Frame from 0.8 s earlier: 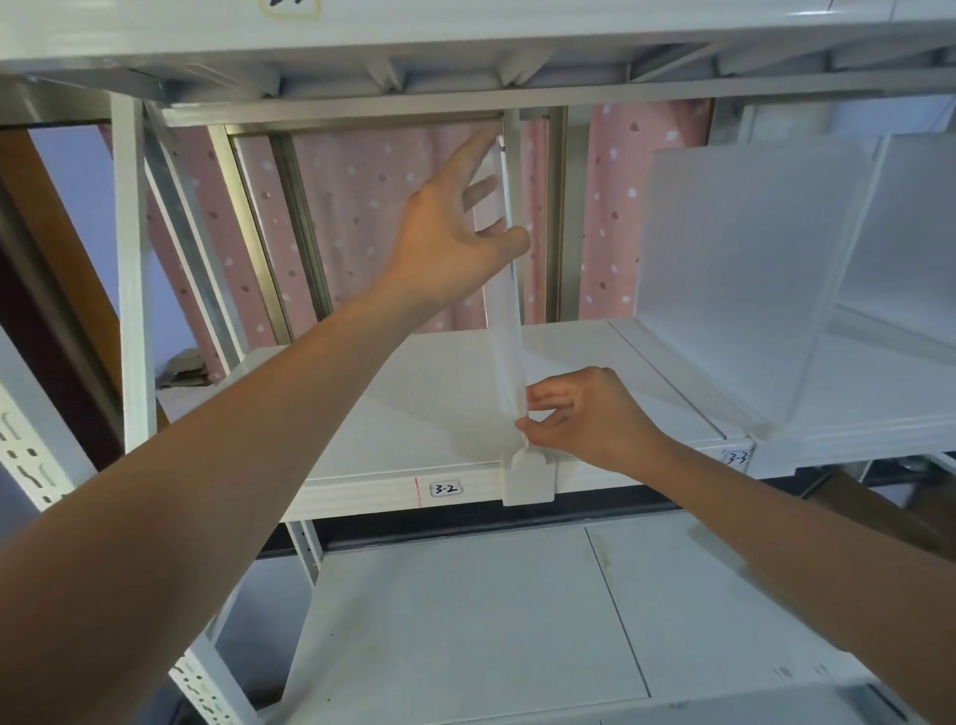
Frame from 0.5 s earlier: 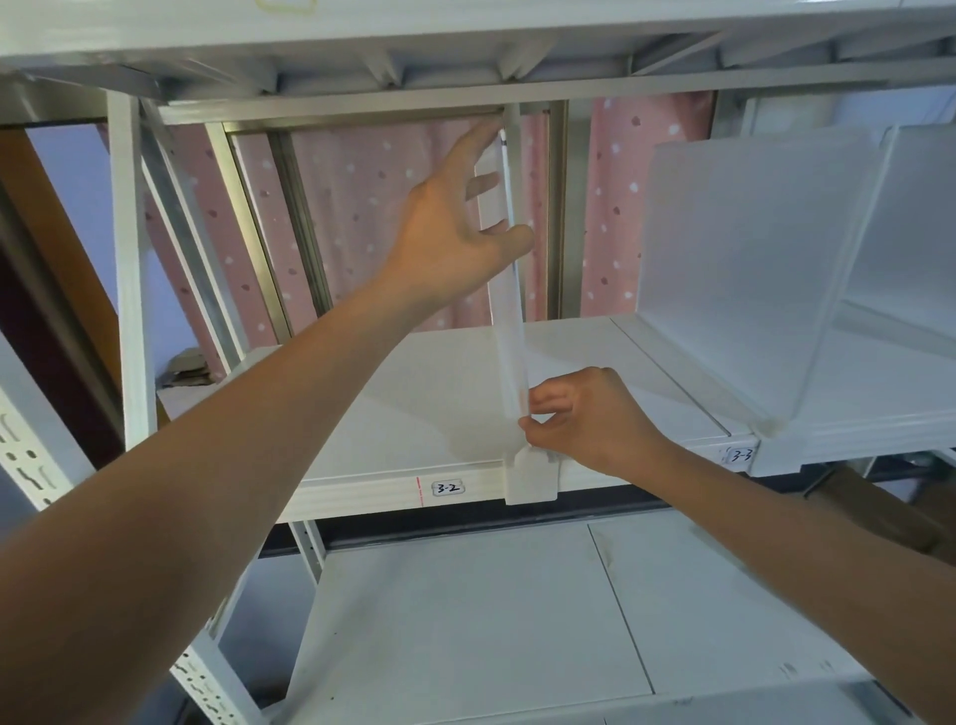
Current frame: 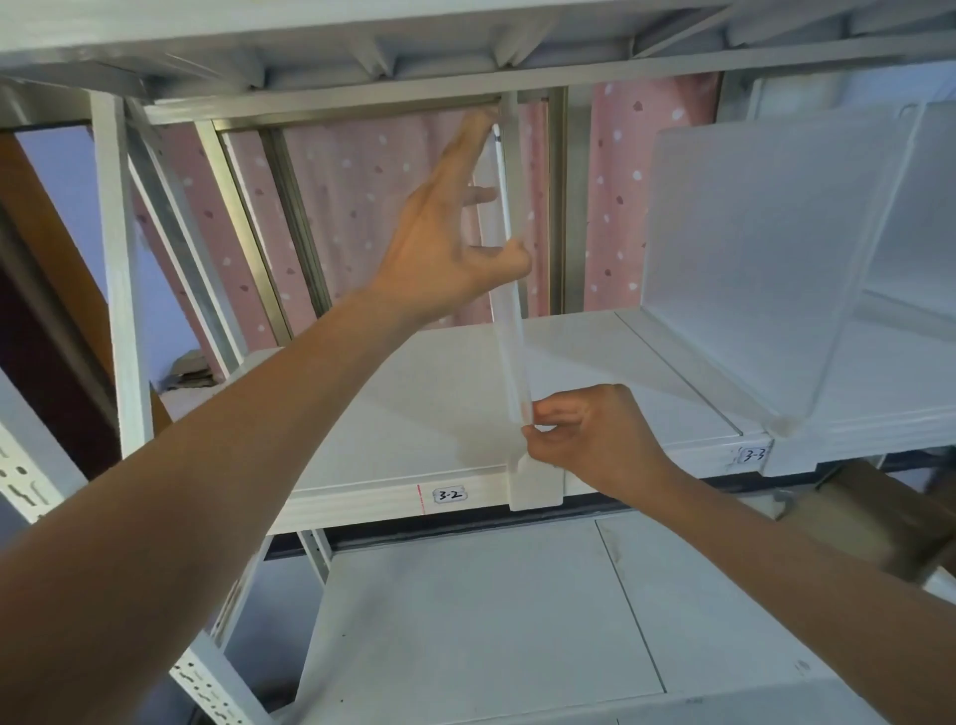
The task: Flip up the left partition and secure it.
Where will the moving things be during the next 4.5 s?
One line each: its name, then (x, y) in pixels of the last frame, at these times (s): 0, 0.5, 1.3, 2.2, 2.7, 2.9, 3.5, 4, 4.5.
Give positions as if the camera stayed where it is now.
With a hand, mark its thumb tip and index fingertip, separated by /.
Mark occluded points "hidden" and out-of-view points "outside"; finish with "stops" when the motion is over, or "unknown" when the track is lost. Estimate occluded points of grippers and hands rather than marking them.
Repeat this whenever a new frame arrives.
translucent plastic shelf divider: (509, 303) (519, 314) (520, 311) (512, 303) (509, 305) (495, 306) (472, 312) (458, 315) (438, 318)
left hand: (524, 242)/(490, 115) (533, 265)/(519, 149) (546, 262)/(511, 133) (528, 483)/(517, 464) (520, 482)/(512, 465) (504, 486)/(498, 468) (476, 490)/(470, 470) (455, 496)/(453, 471) (436, 499)/(437, 475)
right hand: (532, 434)/(525, 420) (536, 449)/(534, 443) (530, 450)/(532, 425) (550, 480)/(544, 466) (548, 474)/(549, 469) (535, 474)/(533, 472) (510, 474)/(517, 472) (497, 472)/(502, 475) (477, 480)/(474, 475)

